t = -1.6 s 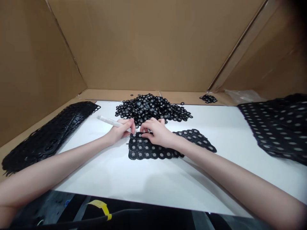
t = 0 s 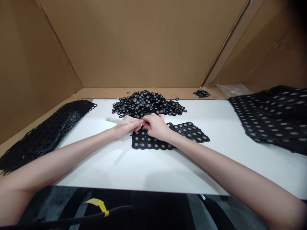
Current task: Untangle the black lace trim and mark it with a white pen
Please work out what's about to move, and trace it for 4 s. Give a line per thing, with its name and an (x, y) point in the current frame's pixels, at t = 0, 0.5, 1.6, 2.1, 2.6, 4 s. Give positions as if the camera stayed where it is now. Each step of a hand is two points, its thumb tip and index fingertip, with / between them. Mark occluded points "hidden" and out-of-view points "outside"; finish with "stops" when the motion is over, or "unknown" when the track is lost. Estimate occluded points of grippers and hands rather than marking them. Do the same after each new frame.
white pen: (122, 123) (125, 133) (122, 128) (124, 133) stops
left hand: (143, 121)/(135, 133) (145, 128)/(135, 137) (146, 127)/(136, 140) (146, 132)/(136, 144) (143, 130)/(139, 142) (145, 132)/(137, 144)
right hand: (147, 128)/(146, 128) (148, 128)/(144, 128) (147, 134)/(147, 131) (146, 135)/(146, 132) (145, 143)/(154, 135) (147, 140)/(153, 134)

